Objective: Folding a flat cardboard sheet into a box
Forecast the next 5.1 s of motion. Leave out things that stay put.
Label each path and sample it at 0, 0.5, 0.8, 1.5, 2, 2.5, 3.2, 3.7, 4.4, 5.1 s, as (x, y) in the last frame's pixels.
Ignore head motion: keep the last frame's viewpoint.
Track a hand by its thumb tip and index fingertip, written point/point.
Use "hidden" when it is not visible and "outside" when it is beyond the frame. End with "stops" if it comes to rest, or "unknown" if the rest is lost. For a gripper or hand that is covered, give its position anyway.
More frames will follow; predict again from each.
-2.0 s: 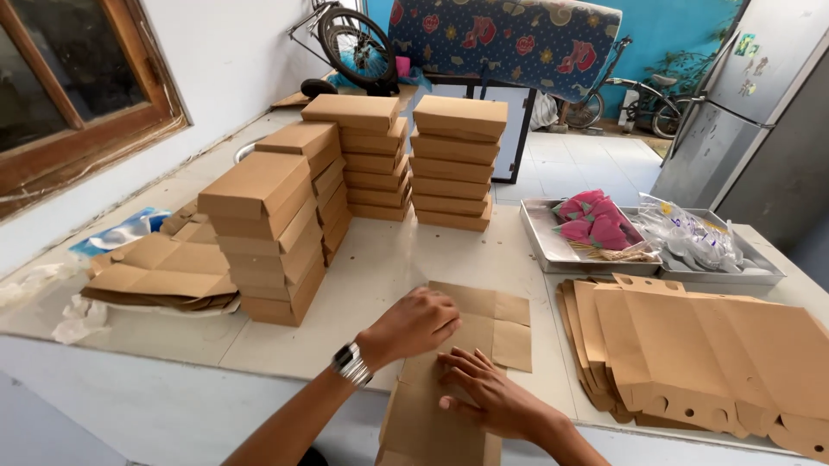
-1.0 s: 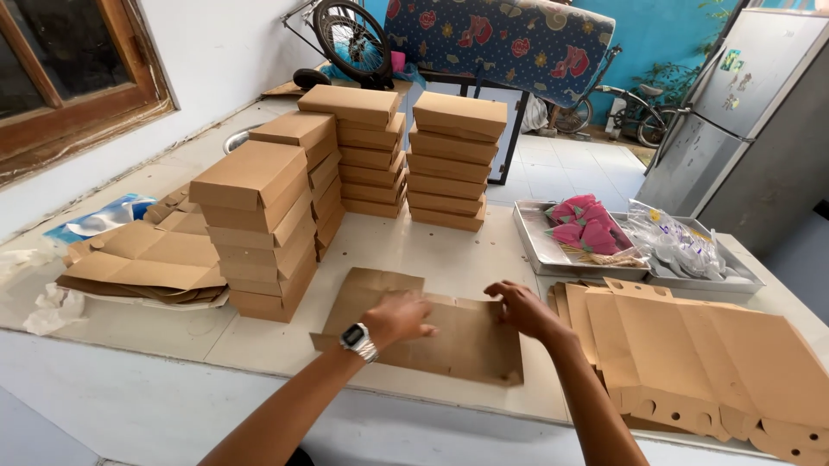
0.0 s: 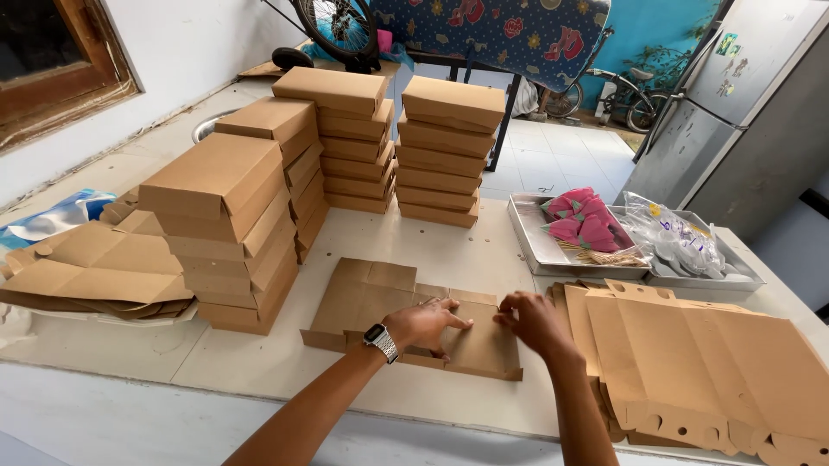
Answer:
brown cardboard box blank: (414, 324) (416, 323) (415, 324) (417, 326) (417, 326) (411, 326) (427, 329) (420, 333) stops
left hand: (445, 365)/(466, 330) (466, 325)/(465, 297) (468, 334)/(470, 294) (471, 342)/(479, 298) (463, 339)/(470, 313) (496, 346)/(497, 319) (433, 327)/(439, 291) (434, 324)/(439, 307) (422, 340)/(443, 316) (407, 308)/(408, 270)
right hand: (501, 319)/(498, 316) (495, 329)/(496, 319) (499, 327)/(498, 316) (514, 307)/(508, 305) (512, 318)/(511, 316) (510, 316)/(510, 316) (525, 305)/(520, 304) (521, 311)/(517, 310) (517, 318)/(513, 315) (531, 309)/(528, 304)

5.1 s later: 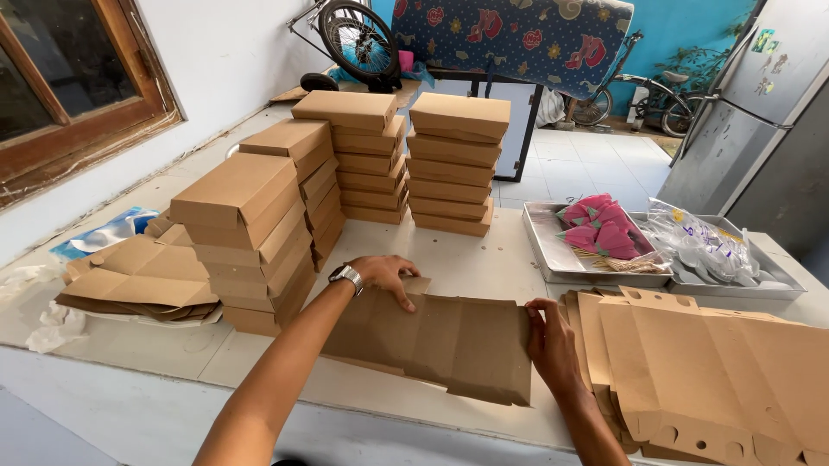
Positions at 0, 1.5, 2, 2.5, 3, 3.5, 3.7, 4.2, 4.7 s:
brown cardboard box blank: (430, 339) (437, 349) (427, 344) (427, 344) (428, 353) (429, 348) (431, 346) (445, 320) (471, 358)
left hand: (410, 311)/(416, 276) (428, 356)/(412, 323) (372, 301)/(353, 277) (345, 291)/(365, 285) (347, 320)/(367, 308) (357, 327)/(368, 312) (351, 323)/(369, 315) (378, 338)/(376, 323) (406, 405)/(409, 382)
right hand: (534, 313)/(531, 308) (529, 318)/(526, 315) (533, 321)/(529, 315) (531, 323)/(527, 317) (529, 318)/(525, 316) (530, 320)/(526, 317) (530, 320)/(526, 317) (536, 339)/(538, 319) outside/(496, 409)

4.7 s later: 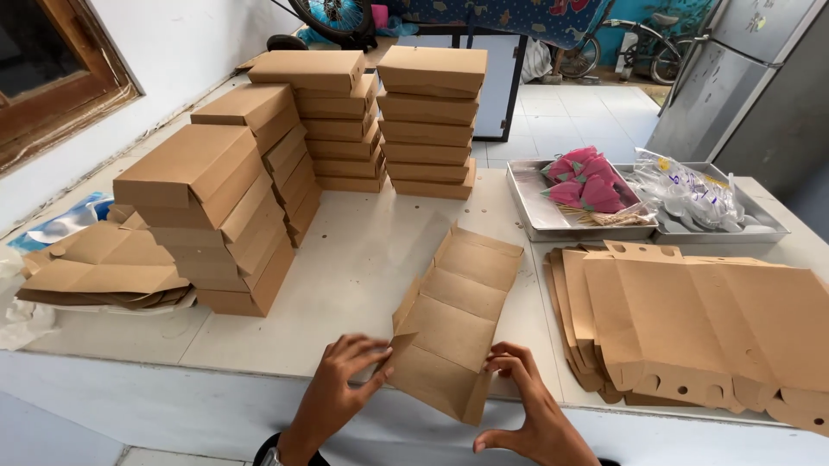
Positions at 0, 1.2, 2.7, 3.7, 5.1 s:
brown cardboard box blank: (456, 321) (449, 281) (459, 267) (458, 264) (451, 282)
left hand: (394, 373)/(395, 349) (411, 282)/(416, 262) (413, 275)/(416, 252) (436, 306)/(402, 239) (426, 293)/(393, 243)
right hand: (466, 440)/(483, 369) (485, 279)/(491, 271) (502, 266)/(489, 264) (471, 306)/(498, 255) (478, 306)/(495, 271)

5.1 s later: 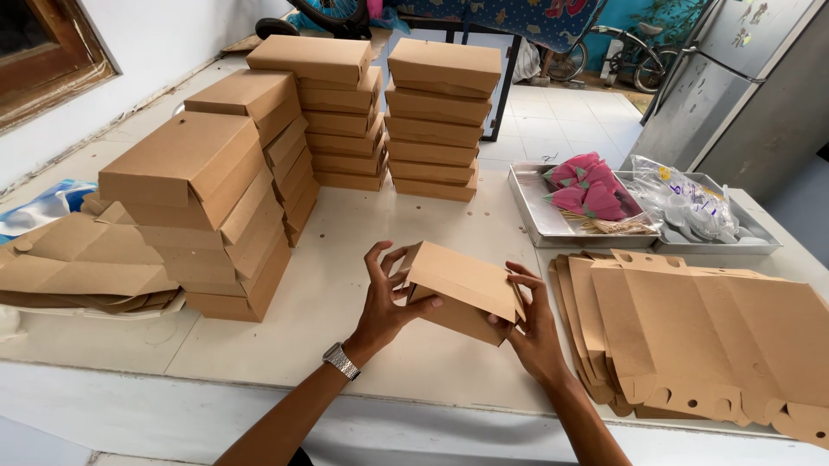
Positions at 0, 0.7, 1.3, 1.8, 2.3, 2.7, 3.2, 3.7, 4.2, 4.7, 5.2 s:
brown cardboard box blank: (462, 291) (458, 277) (438, 213) (430, 233) (425, 242) (434, 289) (438, 297) stops
left hand: (437, 303)/(401, 248) (450, 311)/(428, 262) (422, 214)/(408, 195) (407, 229)/(404, 210) (410, 232)/(407, 215) (428, 258)/(424, 244) (432, 267)/(426, 251) (433, 266)/(428, 250) (428, 263)/(424, 249) stops
right hand: (490, 317)/(508, 281) (497, 304)/(510, 266) (456, 248)/(498, 196) (483, 241)/(473, 226) (474, 246)/(463, 237) (457, 250)/(461, 228) (488, 246)/(480, 240) (491, 246)/(479, 241) (485, 239)/(470, 235) (475, 235)/(468, 230) (478, 235)/(471, 238)

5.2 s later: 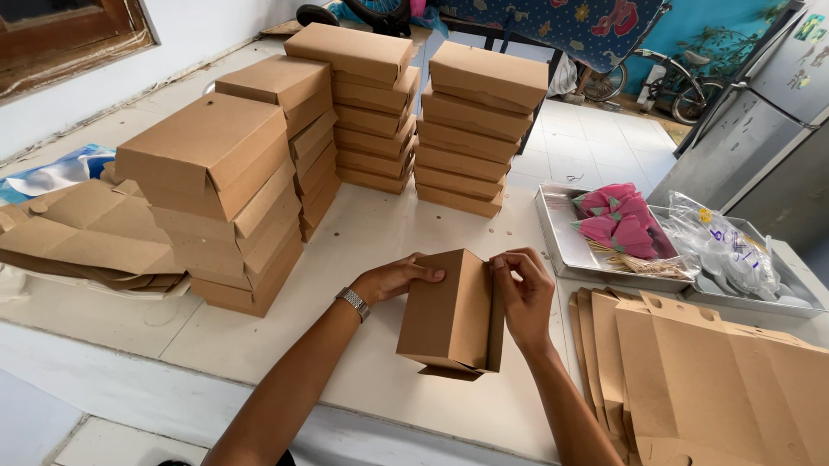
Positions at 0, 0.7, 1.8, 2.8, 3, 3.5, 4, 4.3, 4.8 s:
brown cardboard box blank: (451, 313) (448, 309) (442, 307) (443, 288) (440, 276) (449, 255) (474, 248) (474, 249) (469, 258)
left hand: (443, 272)/(438, 263) (444, 265)/(442, 261) (436, 264)/(436, 253) (443, 247)/(440, 248) (436, 231)/(441, 236) (438, 231)/(433, 212) (453, 269)/(436, 234) (448, 258)/(439, 228) (438, 241)/(432, 259)
right hand: (500, 258)/(492, 260) (500, 260)/(492, 262) (493, 264)/(488, 258) (502, 261)/(483, 247) (481, 275)/(472, 237) (494, 252)/(473, 274) (503, 264)/(500, 246) (496, 266)/(502, 251) (507, 259)/(515, 255)

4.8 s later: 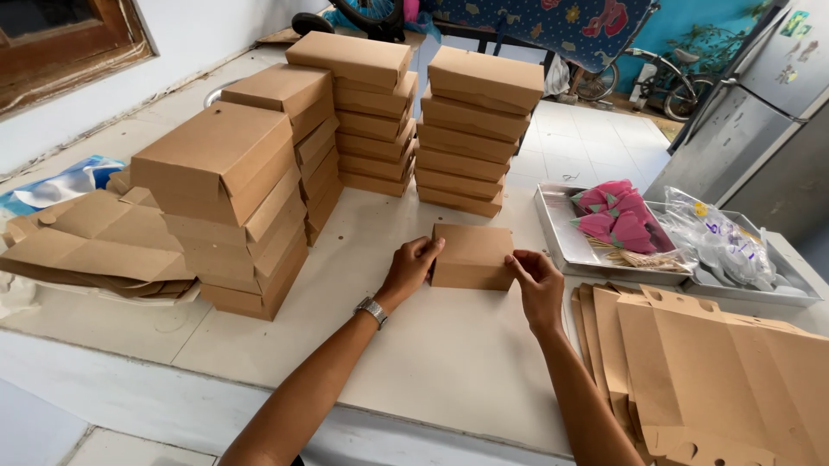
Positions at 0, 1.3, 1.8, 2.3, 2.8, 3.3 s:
brown cardboard box blank: (471, 256) (472, 280) (470, 265) (478, 289) (478, 286) (467, 278)
left hand: (441, 241)/(435, 258) (439, 245)/(438, 261) (432, 246)/(446, 232) (462, 268)/(455, 284) (459, 259)/(452, 281) (447, 250)/(443, 273)
right hand: (509, 257)/(516, 252) (511, 258)/(514, 285) (515, 249)/(506, 261) (515, 253)/(510, 269) (506, 259)/(505, 284) (487, 267)/(493, 293)

